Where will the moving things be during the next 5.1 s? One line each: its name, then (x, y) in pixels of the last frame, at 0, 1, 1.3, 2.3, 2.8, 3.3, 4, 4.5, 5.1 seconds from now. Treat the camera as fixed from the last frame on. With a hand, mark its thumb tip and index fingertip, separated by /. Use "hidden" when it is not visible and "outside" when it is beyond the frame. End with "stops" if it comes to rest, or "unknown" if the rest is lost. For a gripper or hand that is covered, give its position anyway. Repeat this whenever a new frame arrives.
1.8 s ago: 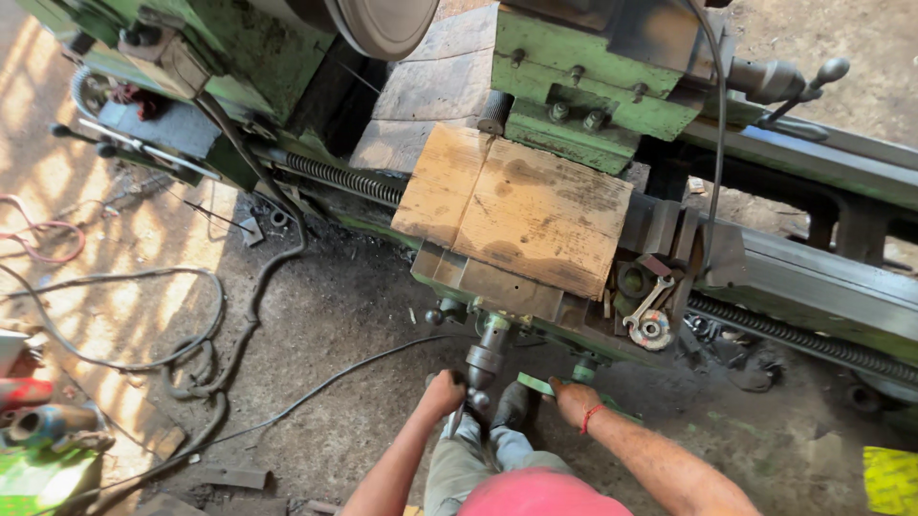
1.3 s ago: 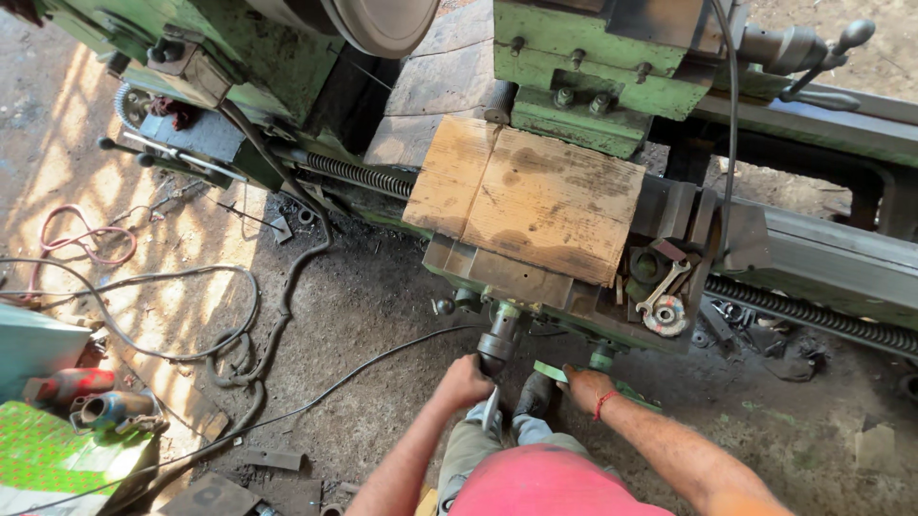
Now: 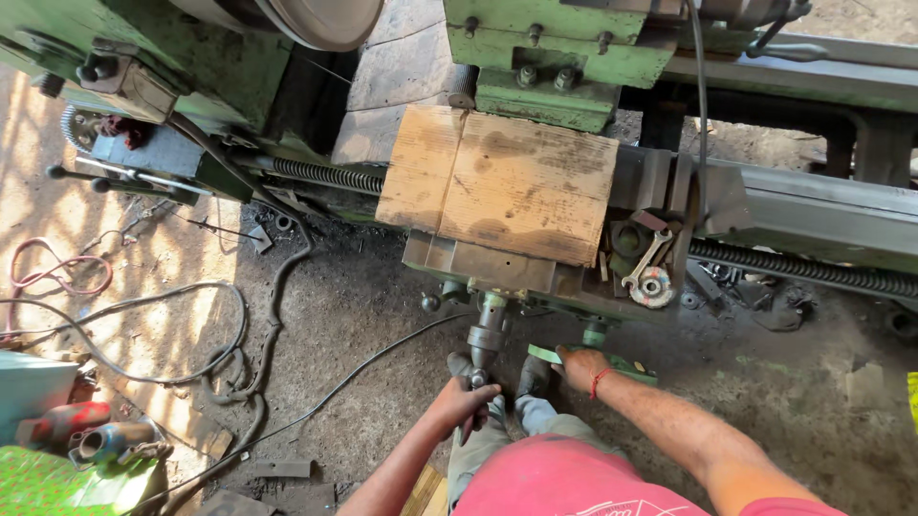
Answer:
left hand: (495, 391)/(481, 400) (454, 371)/(453, 356) (457, 361)/(455, 349) (492, 359)/(480, 370) (477, 375)/(485, 373) (539, 416)/(543, 418) (436, 356)/(467, 383) (513, 376)/(509, 393) (493, 388)/(503, 384)

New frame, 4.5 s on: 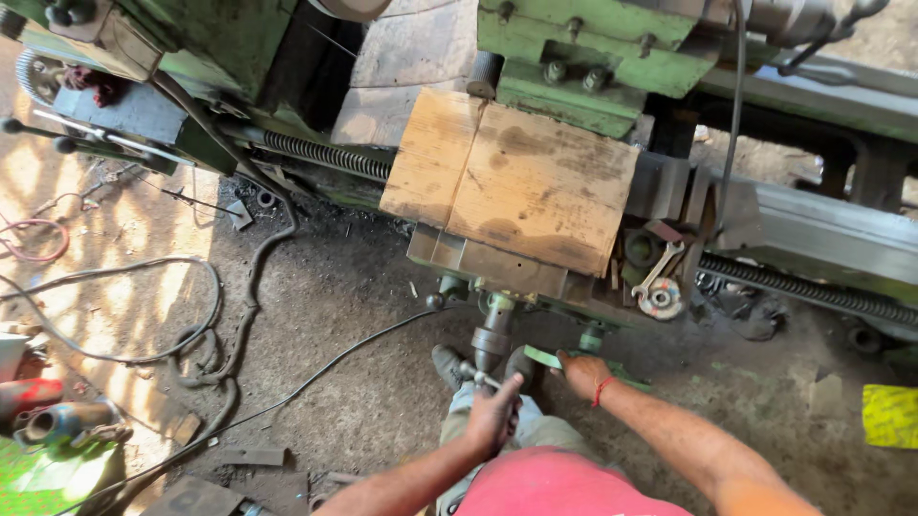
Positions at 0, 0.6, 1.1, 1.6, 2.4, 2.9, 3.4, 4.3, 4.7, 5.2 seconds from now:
green handwheel: (582, 368) (587, 372) (595, 373) (591, 376) (607, 375) stops
left hand: (516, 380)/(510, 396) (492, 390)/(501, 386) (505, 360)/(499, 361) (504, 367)/(484, 355) (492, 369)/(486, 371) (485, 379)/(467, 377) (481, 373)/(467, 385) (482, 370)/(490, 390) (490, 380)/(487, 386) (493, 377)/(486, 387)
right hand: (548, 370)/(556, 353) (554, 368)/(564, 357) (548, 368)/(557, 355) (544, 372)/(553, 356) (485, 389)/(482, 383) (502, 398)/(486, 378) (476, 366)/(479, 373) (475, 369)/(473, 373) (479, 366)/(480, 376) (474, 369)/(482, 379)

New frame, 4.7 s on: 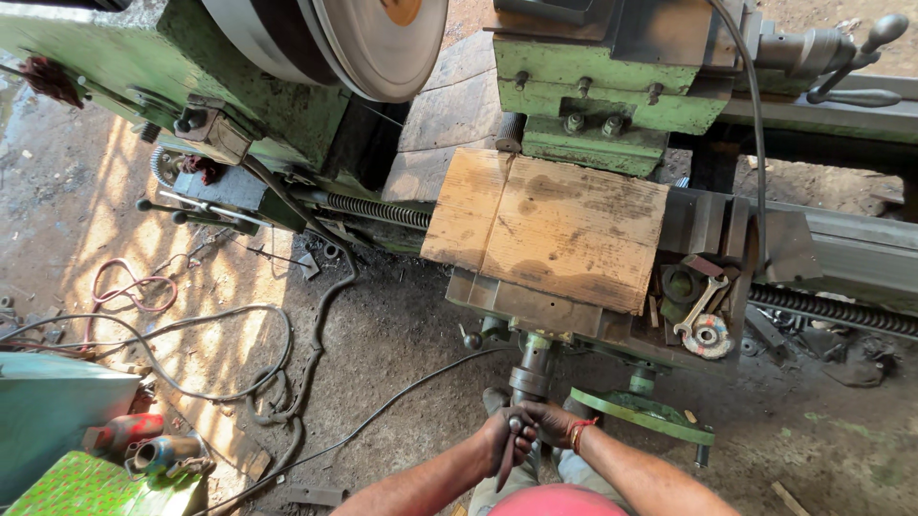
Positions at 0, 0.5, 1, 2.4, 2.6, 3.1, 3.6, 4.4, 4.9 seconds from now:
metal ball crank handle: (515, 426) (522, 427) (520, 419) (521, 419) (514, 420) (527, 415) (518, 400) (503, 395) (506, 411)
green handwheel: (641, 414) (641, 414) (641, 414) (617, 414) (626, 412) (652, 416) (665, 418) (645, 403) (644, 410)
left hand: (528, 418)/(526, 424) (531, 416)/(523, 425) (538, 413)/(544, 424) (556, 415)/(540, 413) (503, 398)/(519, 406) (535, 401)/(531, 404) (545, 399)/(524, 392) (523, 384)/(503, 376) (515, 412)/(486, 385)
right hand: (516, 403)/(517, 414) (512, 406)/(520, 417) (523, 409)/(521, 414) (598, 414)/(605, 397) (598, 411)/(605, 394) (599, 414)/(609, 396) (604, 412)/(614, 399) (593, 406)/(603, 395) (591, 408)/(604, 399)

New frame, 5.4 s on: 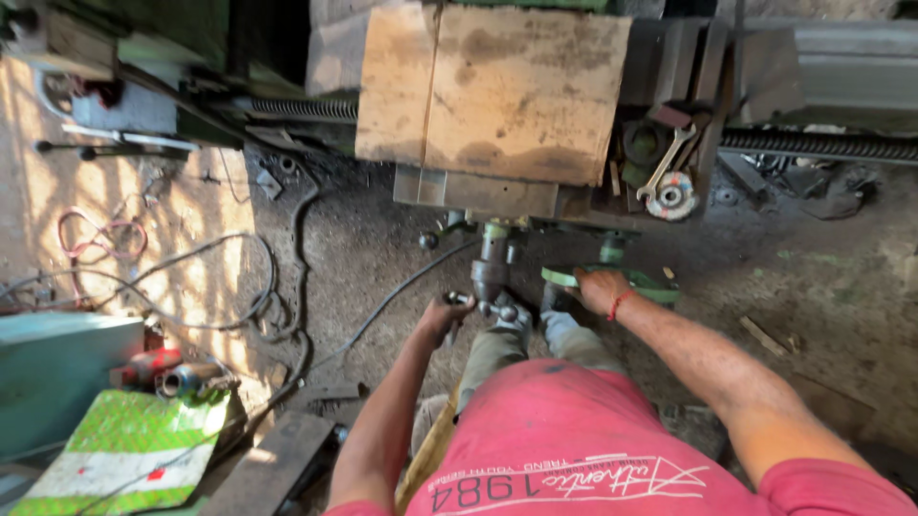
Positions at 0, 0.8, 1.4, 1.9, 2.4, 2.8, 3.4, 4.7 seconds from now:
left hand: (475, 300)/(466, 307) (469, 300)/(480, 313) (510, 299)/(515, 316) (524, 300)/(519, 312) (505, 308)/(499, 305) (487, 302)/(490, 305) (497, 293)/(473, 289) (488, 292)/(469, 290)

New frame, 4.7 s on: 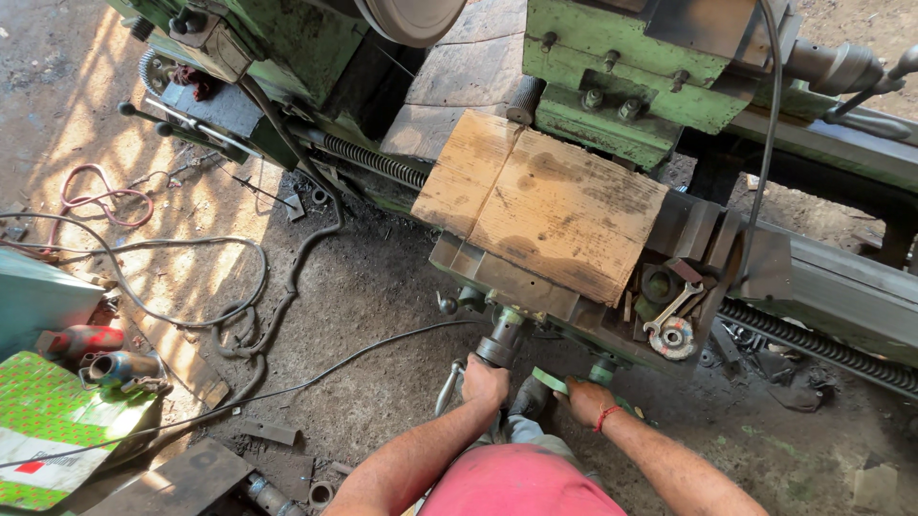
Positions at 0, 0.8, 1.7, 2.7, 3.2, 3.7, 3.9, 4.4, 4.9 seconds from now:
metal ball crank handle: (479, 377) (474, 389) (472, 387) (477, 388) (480, 390) (474, 396) (478, 388) (473, 355) (479, 354)
green handwheel: (592, 400) (591, 401) (591, 402) (585, 399) (583, 396) (588, 398) (581, 393) (574, 370) (575, 375)
left hand: (502, 370)/(483, 363) (467, 384)/(452, 362) (458, 366)/(464, 393) (528, 399)/(508, 406) (512, 388)/(499, 399) (485, 375)/(491, 385) (495, 376)/(495, 381) (496, 345)/(479, 343) (504, 337)/(492, 343)
right hand: (554, 393)/(569, 388) (550, 393)/(565, 387) (549, 392)/(565, 385) (547, 391)/(563, 384) (548, 391)/(563, 383) (544, 391)/(560, 384) (545, 390)/(561, 385) (539, 368)/(557, 362) (540, 373)/(557, 368)

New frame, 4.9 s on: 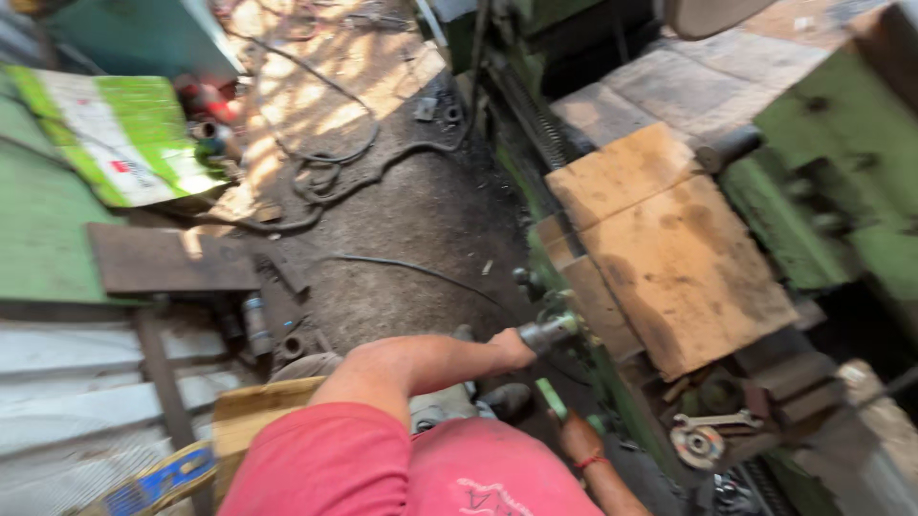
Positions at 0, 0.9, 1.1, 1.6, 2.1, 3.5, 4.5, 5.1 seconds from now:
metal ball crank handle: (508, 350) (497, 348) (503, 347) (503, 368) (500, 357) (501, 368) stops
green handwheel: (574, 431) (570, 435) (572, 429) (578, 446) (580, 446) (575, 446) stops
left hand: (541, 354)/(523, 350) (516, 357)/(505, 341) (521, 356)/(511, 339) (506, 371)/(494, 315) (500, 349)/(476, 334) (527, 388)/(516, 404) (529, 398)/(510, 399) (508, 344)/(505, 358)

